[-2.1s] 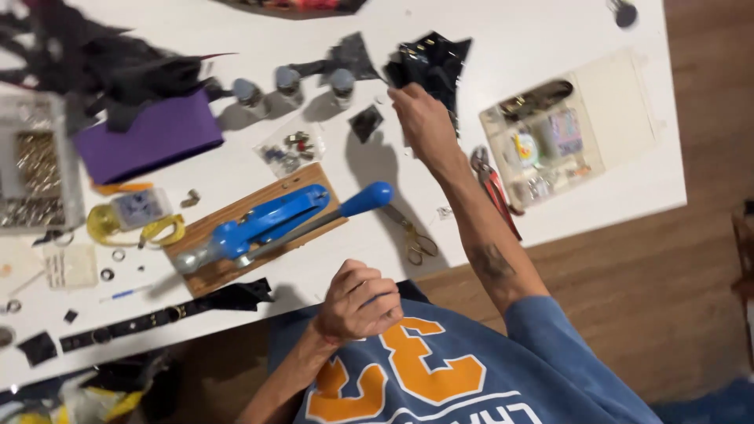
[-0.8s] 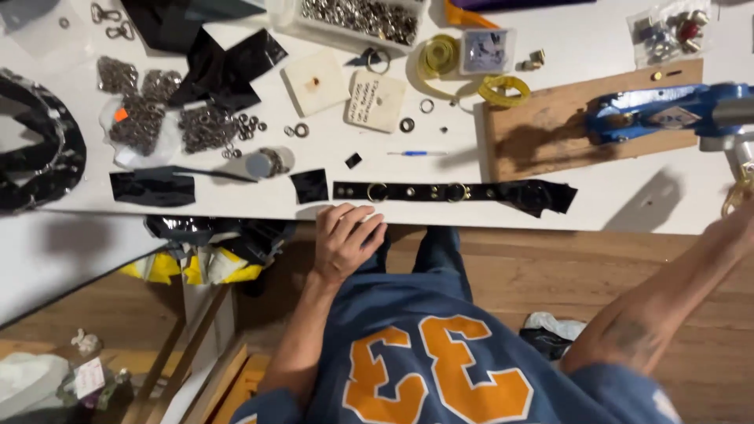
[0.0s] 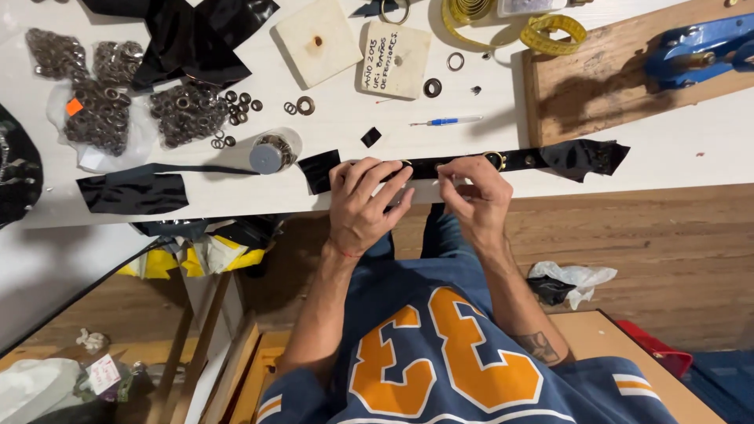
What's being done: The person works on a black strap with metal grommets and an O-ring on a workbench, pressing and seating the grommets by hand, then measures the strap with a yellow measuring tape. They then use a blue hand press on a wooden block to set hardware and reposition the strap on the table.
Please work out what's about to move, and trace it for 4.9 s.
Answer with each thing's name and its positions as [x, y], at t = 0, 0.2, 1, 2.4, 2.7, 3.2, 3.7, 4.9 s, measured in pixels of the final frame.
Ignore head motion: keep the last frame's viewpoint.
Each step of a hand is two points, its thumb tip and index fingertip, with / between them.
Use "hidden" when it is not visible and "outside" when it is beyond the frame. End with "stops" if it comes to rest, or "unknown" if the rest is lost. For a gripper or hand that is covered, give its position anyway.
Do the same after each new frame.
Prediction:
left hand: [407, 188]/[406, 171] [406, 187]/[407, 171] [379, 174]/[379, 165] [376, 174]/[374, 166] [374, 175]/[374, 167] [388, 176]/[393, 167] [385, 170]/[390, 158] [387, 166]/[391, 155]
right hand: [442, 177]/[444, 167] [437, 174]/[437, 165] [424, 174]/[432, 174] [413, 174]/[417, 174] [411, 175]/[418, 178] [409, 177]/[419, 179] [405, 175]/[415, 176] [434, 181]/[436, 174]

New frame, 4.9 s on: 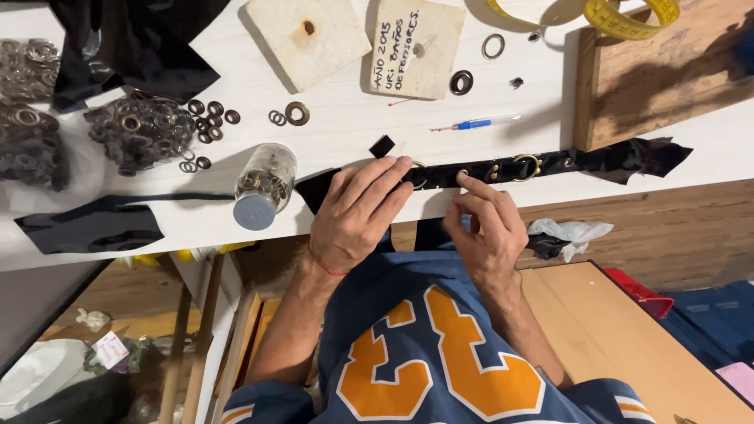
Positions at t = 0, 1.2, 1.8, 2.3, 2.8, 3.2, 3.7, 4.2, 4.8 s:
left hand: [399, 194]/[405, 180] [402, 197]/[412, 180] [408, 197]/[417, 177] [408, 198]/[420, 180] [404, 198]/[419, 180] [406, 199]/[418, 182] [409, 203]/[420, 186] [409, 201]/[422, 185] [401, 209]/[396, 199]
right hand: [455, 201]/[459, 198] [442, 217]/[444, 211] [449, 214]/[451, 209] [446, 214]/[449, 210] [448, 218]/[449, 211] [447, 221]/[450, 214] [447, 226]/[447, 218] stops

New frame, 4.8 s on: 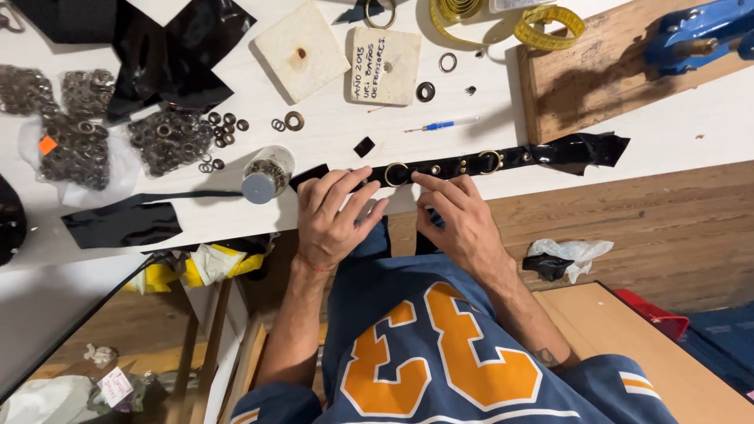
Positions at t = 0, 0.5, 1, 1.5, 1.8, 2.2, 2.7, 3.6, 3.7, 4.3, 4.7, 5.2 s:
left hand: [382, 197]/[375, 185] [374, 198]/[366, 188] [374, 195]/[368, 189] [361, 199]/[355, 192] [356, 211]/[352, 203] [355, 211]/[351, 201] [356, 211]/[359, 194] [356, 212]/[362, 191] [356, 212]/[362, 191] [358, 205]/[363, 191] [386, 190]/[383, 160] [380, 196]/[388, 163]
right hand: [425, 212]/[424, 204] [431, 212]/[434, 203] [419, 241]/[422, 231] [406, 211]/[412, 208] [398, 203]/[404, 203] [390, 201]/[397, 200] [380, 197]/[387, 201] [376, 193]/[385, 197] [376, 192]/[385, 197] [406, 203]/[410, 204] [407, 205]/[412, 205] [394, 196]/[403, 196]

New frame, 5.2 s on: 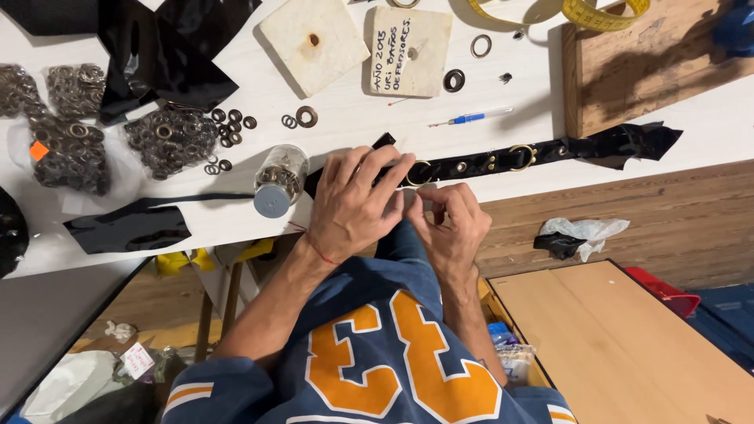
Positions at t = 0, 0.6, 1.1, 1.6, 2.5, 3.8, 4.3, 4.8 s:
brass O-ring with black tab: [419, 172] [410, 171] [393, 136] stops
yellow measuring tape: [577, 14] [577, 14] [577, 14] [577, 14] [577, 14] [577, 14] [577, 14] outside
left hand: [398, 193]/[409, 158] [405, 183]/[406, 154] [384, 196]/[381, 180] [383, 194]/[382, 180] [379, 196]/[380, 180] [456, 212]/[443, 218] [596, 178]/[597, 173] [635, 39]/[628, 9]
right hand: [415, 192]/[424, 193] [426, 202]/[435, 203] [415, 193]/[424, 194] [416, 190]/[423, 193] [414, 192]/[421, 193] [568, 215]/[578, 209] [735, 100]/[743, 91] outside

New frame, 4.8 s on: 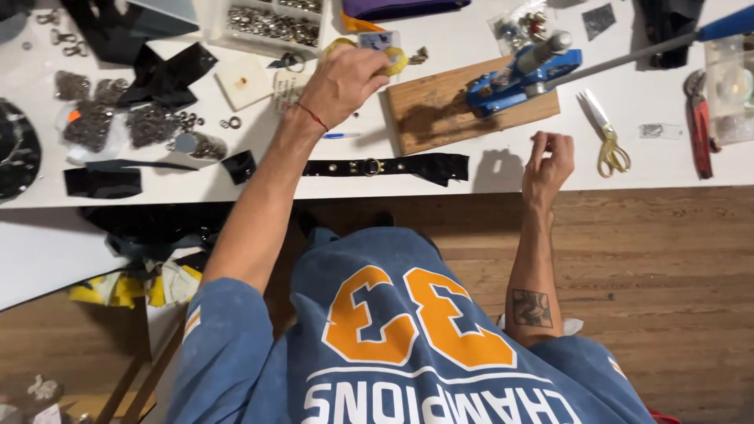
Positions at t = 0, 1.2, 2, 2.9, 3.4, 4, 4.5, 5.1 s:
yellow measuring tape: [384, 61] [319, 149] stops
left hand: [389, 85]/[386, 73] [259, 180]/[251, 178] [275, 172]/[268, 168] [283, 175]/[275, 170] [297, 172]/[289, 168] stops
right hand: [531, 137]/[534, 140] [308, 191]/[291, 172] [327, 183]/[319, 167] [334, 187]/[325, 176] [326, 184]/[318, 171] [334, 182]/[319, 170] [328, 176]/[313, 171] [327, 177]/[312, 171]

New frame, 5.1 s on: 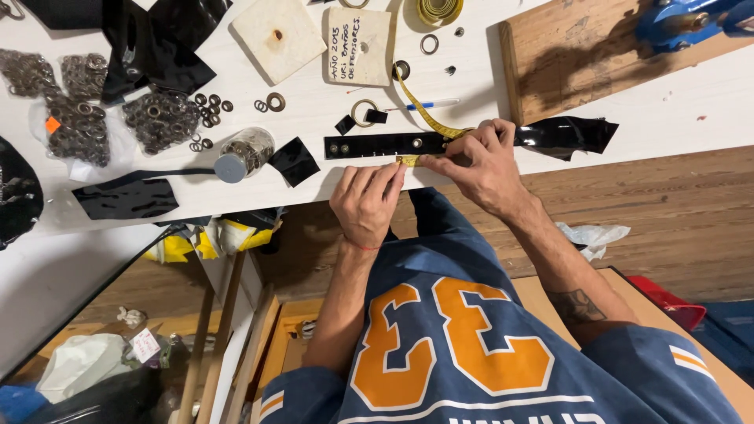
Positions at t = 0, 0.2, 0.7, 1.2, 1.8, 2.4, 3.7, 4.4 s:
yellow measuring tape: [432, 122] [432, 123] [431, 121] [420, 125] [419, 124] [417, 122] stops
left hand: [403, 166]/[394, 166] [402, 166]/[393, 165] [402, 165]/[395, 164] [393, 167]/[387, 163] [391, 166]/[385, 163] [393, 166]/[384, 166] [388, 169]/[380, 172] [385, 172]/[378, 173]
right hand: [438, 164]/[420, 161] [439, 165]/[419, 161] [440, 164]/[420, 161] [429, 172]/[410, 163] [430, 167]/[409, 161] [428, 167]/[408, 161] [426, 170]/[403, 164] [426, 174]/[402, 167]

